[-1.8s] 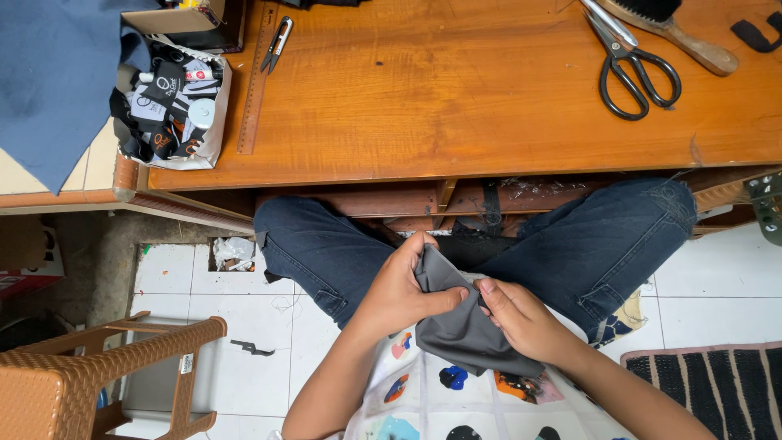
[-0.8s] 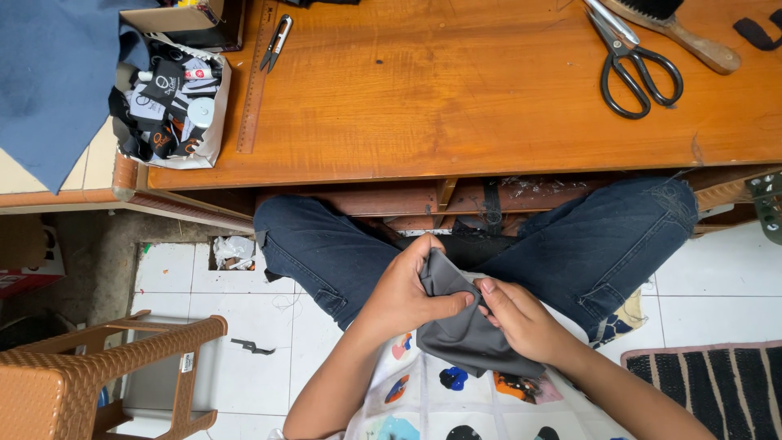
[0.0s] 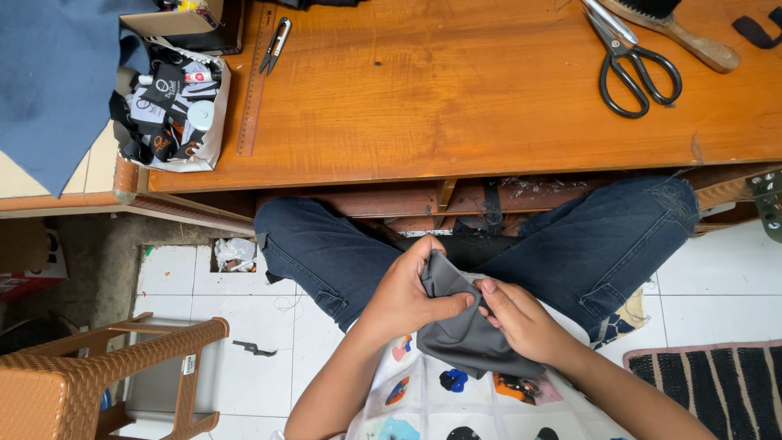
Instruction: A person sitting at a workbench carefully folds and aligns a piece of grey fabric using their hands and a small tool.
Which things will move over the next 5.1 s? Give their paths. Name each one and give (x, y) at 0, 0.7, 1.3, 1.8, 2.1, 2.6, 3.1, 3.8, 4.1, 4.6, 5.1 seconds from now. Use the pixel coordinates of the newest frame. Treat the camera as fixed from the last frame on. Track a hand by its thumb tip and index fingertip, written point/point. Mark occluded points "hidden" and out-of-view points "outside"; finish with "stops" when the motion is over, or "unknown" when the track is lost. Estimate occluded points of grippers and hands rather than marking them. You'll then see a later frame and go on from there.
right hand: (484, 281)/(484, 316) (487, 281)/(473, 314) (488, 280)/(474, 312) (487, 280)/(477, 311) (486, 281)/(473, 311) (487, 281)/(468, 309) (486, 280)/(477, 312) (486, 281)/(483, 314) (488, 280)/(476, 313) (487, 280)/(484, 313) (487, 279)/(484, 314)

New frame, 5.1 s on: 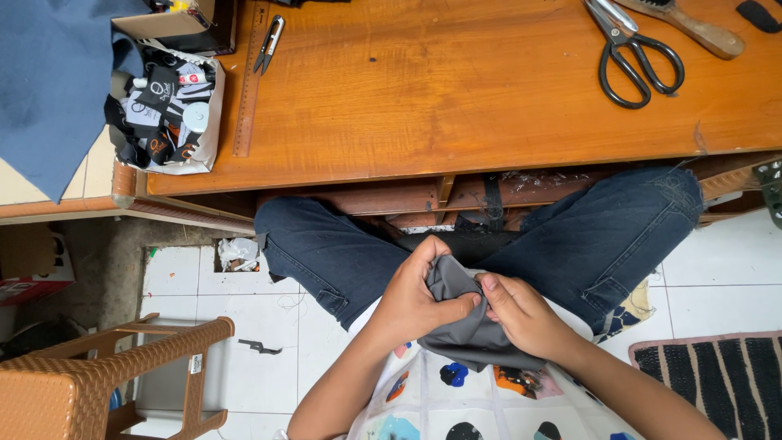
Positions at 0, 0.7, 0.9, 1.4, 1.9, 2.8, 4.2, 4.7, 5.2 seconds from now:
left hand: (476, 296)/(447, 275) (467, 288)/(455, 271) (468, 288)/(454, 272) (469, 292)/(455, 274) (472, 295)/(457, 275) (473, 297)/(459, 279) (471, 297)/(471, 287) stops

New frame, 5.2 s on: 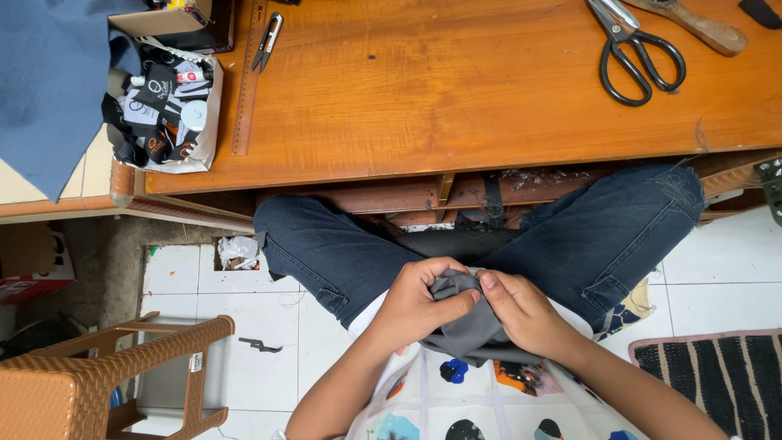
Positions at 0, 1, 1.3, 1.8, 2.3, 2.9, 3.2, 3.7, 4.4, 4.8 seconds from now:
grey fabric piece: (473, 326) (490, 314) (489, 332) (486, 324) (496, 320) (491, 314) (477, 303) (460, 293) (452, 289) (447, 285)
black thread snips: hidden (576, 282) (562, 305) (555, 294) (573, 272) (620, 264) (664, 260) outside (631, 269) (643, 253)
left hand: (475, 297)/(472, 286) (440, 272)/(442, 280) (420, 264)/(414, 292) (459, 308)/(425, 288) (471, 315)/(433, 275) (456, 292)/(424, 268) (440, 283)/(397, 267) (408, 273)/(364, 259) (417, 275)/(370, 263) (408, 273)/(364, 261)
right hand: (487, 271)/(470, 308) (525, 299)/(566, 294) (518, 322)/(554, 318) (506, 308)/(504, 298) (522, 274)/(557, 287) (573, 252)/(597, 275) (615, 247)/(644, 270) (734, 228)/(778, 254) (580, 272)/(608, 280) (583, 251)/(624, 269)

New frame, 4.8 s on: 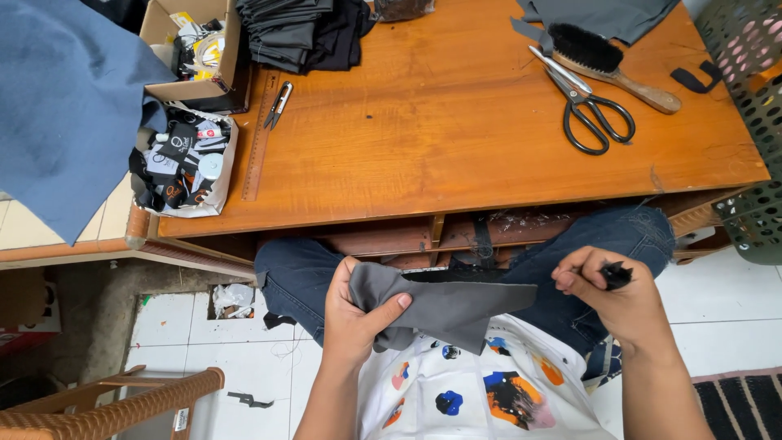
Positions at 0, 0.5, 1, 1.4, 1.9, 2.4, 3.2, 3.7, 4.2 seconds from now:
grey fabric piece: (442, 308) (455, 314) (456, 316) (461, 321) (462, 322) (465, 323) (462, 335) (460, 335) (452, 332)
black thread snips: (615, 276) (597, 299) (537, 298) (533, 303) (531, 300) (526, 293) (518, 306) (494, 314) (507, 318)
left hand: (407, 298)/(367, 288) (440, 308)/(401, 293) (448, 311)/(407, 296) (455, 317)/(417, 297) (459, 317)/(421, 298) (462, 321)/(425, 302) (455, 317)/(422, 311) (454, 319)/(420, 314) (463, 325)/(428, 315)
right hand: (564, 278)/(600, 292) (542, 289)/(576, 314) (490, 298)/(524, 316) (487, 311)/(524, 320) (488, 303)/(520, 322) (488, 295)/(517, 310) (480, 311)/(510, 326) (501, 301)/(478, 319) (471, 318)/(471, 320)

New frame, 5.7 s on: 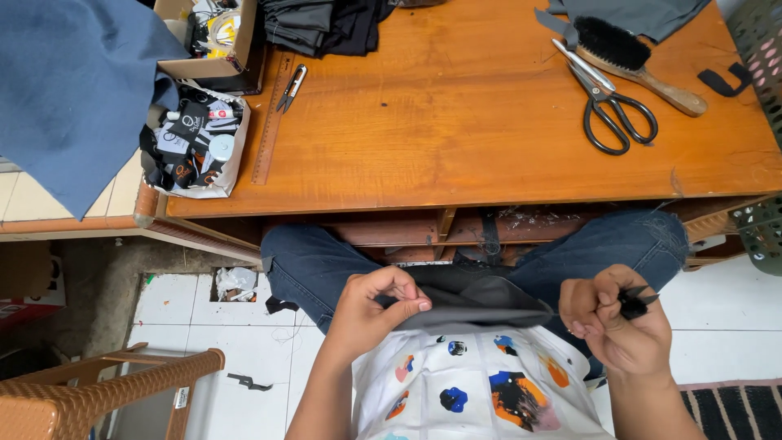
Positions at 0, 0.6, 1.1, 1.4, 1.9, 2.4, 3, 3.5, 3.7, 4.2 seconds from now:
grey fabric piece: (470, 301) (521, 264) (505, 307) (468, 302) (412, 304) (418, 314) (413, 314) (401, 301) (432, 301) (416, 317)
black thread snips: (633, 303) (610, 317) (652, 301) (637, 300) (655, 293) (568, 298) (587, 270) (511, 294) (526, 290) (508, 323)
left hand: (430, 304)/(410, 303) (513, 343)/(515, 284) (466, 328)/(461, 324) (430, 295)/(422, 297) (368, 275)/(368, 280) (389, 288)/(391, 297) (383, 278)/(387, 285) (363, 258)/(365, 268) (394, 320)/(389, 295) (345, 239)/(354, 258)
right hand: (605, 304)/(605, 309) (582, 320)/(584, 329) (637, 292)/(641, 294) (614, 297)/(610, 302) (637, 281)/(632, 284) (537, 293)/(518, 258) (556, 263)/(551, 265) (473, 298)/(472, 285) (499, 289)/(484, 284) (474, 335)/(468, 339)

